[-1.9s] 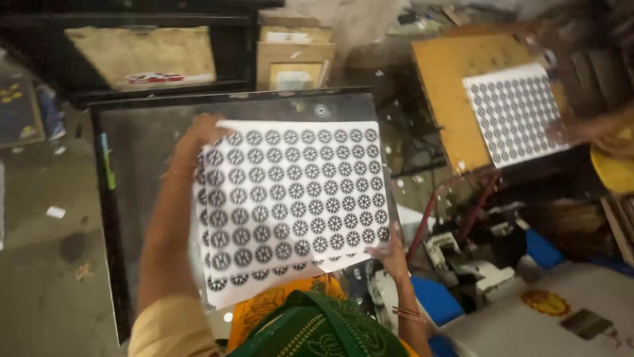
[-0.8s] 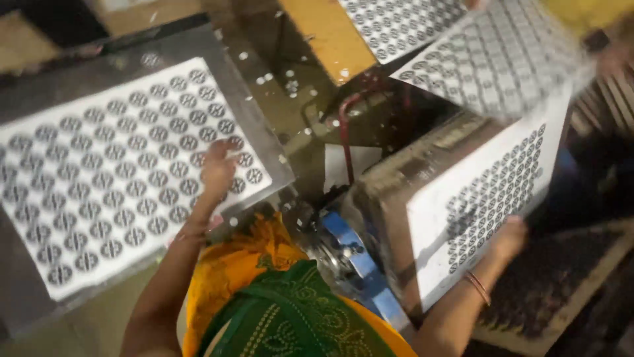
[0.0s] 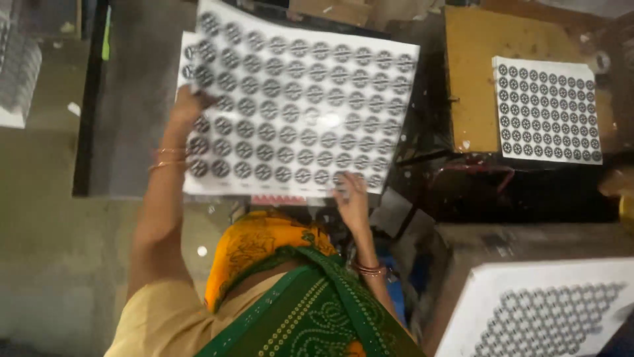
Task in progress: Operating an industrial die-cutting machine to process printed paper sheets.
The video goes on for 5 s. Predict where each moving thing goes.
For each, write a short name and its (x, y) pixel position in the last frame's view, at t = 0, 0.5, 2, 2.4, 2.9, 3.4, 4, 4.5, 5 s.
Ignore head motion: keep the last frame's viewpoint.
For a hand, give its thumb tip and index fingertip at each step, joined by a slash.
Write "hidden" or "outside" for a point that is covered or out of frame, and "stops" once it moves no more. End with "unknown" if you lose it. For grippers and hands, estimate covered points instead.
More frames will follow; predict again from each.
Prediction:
white sheet printed with black wheels: (297, 114) (255, 111) (286, 117) hidden hidden hidden hidden hidden hidden
white sheet printed with black wheels: (550, 322) hidden (468, 224) (324, 108) (274, 113) (279, 117) (293, 126) (293, 126) hidden
white sheet printed with black wheels: (547, 109) (547, 109) (547, 109) (547, 109) (547, 109) (547, 109) (547, 109) (424, 214) (256, 100)
left hand: (217, 99)/(211, 100) (199, 49)/(188, 41) (379, 182)/(377, 181) (218, 63)/(215, 56) (199, 32)/(197, 18) (217, 37)/(208, 31) (372, 191)/(380, 180) (378, 178)/(376, 177) (175, 57)/(172, 52)
right hand: (333, 191)/(340, 177) (335, 206)/(364, 173) (386, 213)/(405, 206) (351, 174)/(359, 163) (344, 202)/(371, 174) (347, 205)/(370, 192) outside (392, 220)/(404, 209) (313, 160)/(327, 147)

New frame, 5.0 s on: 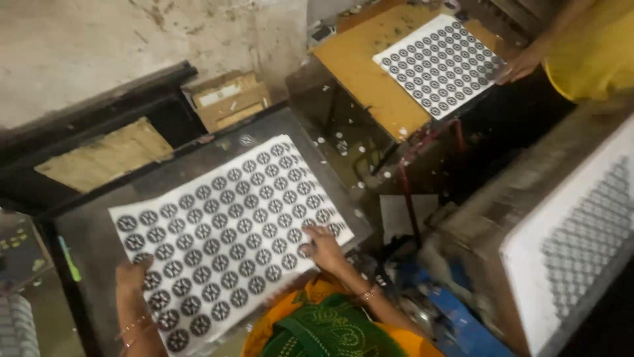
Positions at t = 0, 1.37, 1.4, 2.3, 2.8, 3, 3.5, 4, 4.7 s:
white sheet printed with black wheels: (228, 238) (253, 255) (253, 255) hidden hidden hidden hidden hidden hidden
white sheet printed with black wheels: (589, 238) hidden hidden (252, 248) (217, 282) (228, 276) (216, 268) (255, 265) (255, 265)
white sheet printed with black wheels: (441, 64) (441, 64) (441, 64) (441, 64) hidden hidden hidden outside (289, 228)
left hand: (149, 255)/(145, 251) (351, 226)/(347, 213) (361, 228)/(357, 216) (172, 251)/(172, 252) (143, 253)/(128, 248) (152, 246)/(146, 245) (199, 233)/(190, 225) (363, 257)/(364, 246) (211, 242)/(202, 244)
right hand: (302, 248)/(306, 229) outside outside (334, 258)/(333, 244) (330, 290)/(332, 246) (341, 283)/(343, 250) (377, 282)/(378, 274) outside (354, 275)/(352, 261)

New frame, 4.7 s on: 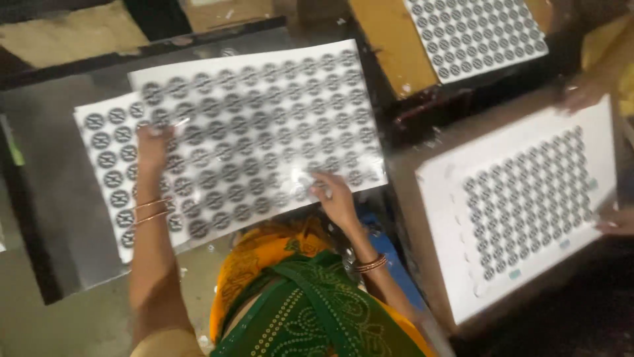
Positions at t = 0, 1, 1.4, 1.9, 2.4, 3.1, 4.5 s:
white sheet printed with black wheels: (263, 139) (209, 168) (191, 153) (191, 153) (191, 153) hidden hidden
white sheet printed with black wheels: (530, 203) hidden hidden (553, 251) (305, 141) (192, 172) (210, 179)
white sheet printed with black wheels: (475, 35) (475, 35) (475, 35) (475, 35) (475, 35) hidden (459, 221)
left hand: (178, 130)/(169, 131) (105, 113)/(93, 115) (256, 161)/(254, 148) (352, 202)/(356, 190) (213, 144)/(213, 138) (108, 136)/(100, 130) (367, 212)/(371, 204)
right hand: (312, 188)/(314, 175) (296, 203)/(309, 178) (402, 245)/(397, 243) (490, 231)/(513, 238) (317, 199)/(319, 184) (294, 214)/(309, 178) (411, 212)/(433, 206)

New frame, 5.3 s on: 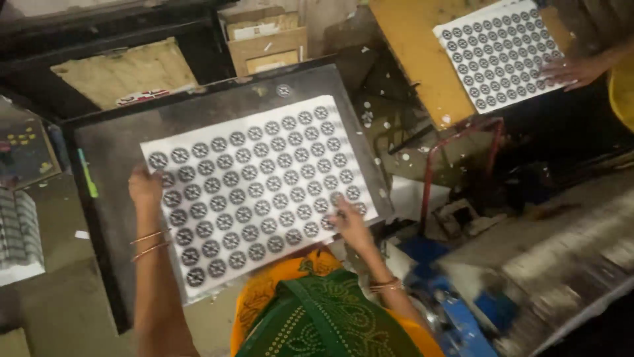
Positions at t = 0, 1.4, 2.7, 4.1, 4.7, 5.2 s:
white sheet printed with black wheels: (256, 193) (294, 185) hidden hidden hidden hidden
white sheet printed with black wheels: hidden (607, 285) (263, 199) (287, 212) hidden hidden
white sheet printed with black wheels: (500, 55) (500, 55) hidden (497, 247) (272, 196) (248, 208)
left hand: (162, 171)/(150, 165) (397, 220)/(399, 209) (168, 158)/(160, 157) (423, 244)/(427, 237) (190, 187)/(183, 180) (164, 161)/(155, 160)
right hand: (330, 219)/(331, 198) outside/(620, 309) (360, 244)/(375, 206) (477, 240)/(502, 241) (341, 233)/(344, 217) (347, 250)/(362, 213)

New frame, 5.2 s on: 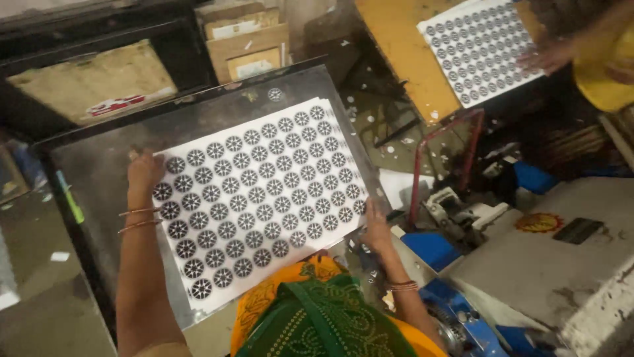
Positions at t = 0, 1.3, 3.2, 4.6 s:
white sheet printed with black wheels: (260, 198) (297, 206) hidden hidden
white sheet printed with black wheels: hidden (545, 258) (295, 185) hidden
white sheet printed with black wheels: (480, 52) (480, 52) hidden (235, 206)
left hand: (164, 155)/(153, 155) (431, 231)/(432, 219) (277, 179)/(279, 163) (151, 220)/(142, 215)
right hand: (358, 233)/(372, 196) (512, 239)/(528, 243) (412, 274)/(412, 270) (330, 230)/(332, 212)

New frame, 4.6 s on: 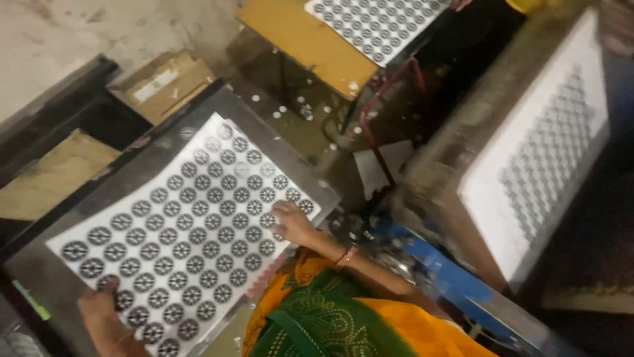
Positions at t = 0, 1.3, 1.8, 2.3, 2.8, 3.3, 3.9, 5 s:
white sheet printed with black wheels: (188, 238) (205, 231) (205, 231) hidden hidden hidden hidden hidden
white sheet printed with black wheels: (547, 159) hidden (456, 167) (229, 220) (201, 249) (203, 245) (210, 235) hidden
white sheet printed with black wheels: (381, 22) (381, 22) (381, 22) (381, 22) hidden hidden hidden (193, 256)
left hand: (114, 276)/(108, 274) (266, 199)/(270, 194) (377, 194)/(377, 190) (163, 240)/(154, 236) (108, 249)/(85, 243) (132, 226)/(114, 225) (326, 200)/(322, 187) (116, 283)/(109, 283)
right hand: (272, 228)/(269, 211) (579, 207)/(572, 210) (417, 181)/(433, 165) (307, 213)/(303, 199) (323, 244)/(315, 197) (327, 232)/(328, 205) outside (279, 243)/(276, 214)

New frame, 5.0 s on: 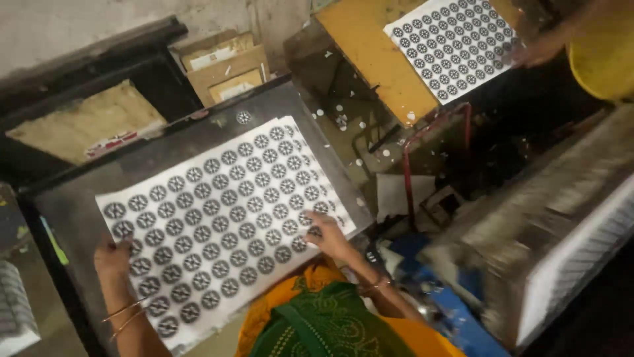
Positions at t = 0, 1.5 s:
white sheet printed with black wheels: (223, 228) (258, 229)
white sheet printed with black wheels: (580, 258) (622, 232)
left hand: (130, 235)/(122, 233) (406, 218)/(408, 206)
right hand: (306, 237)/(309, 208) (630, 246)/(622, 249)

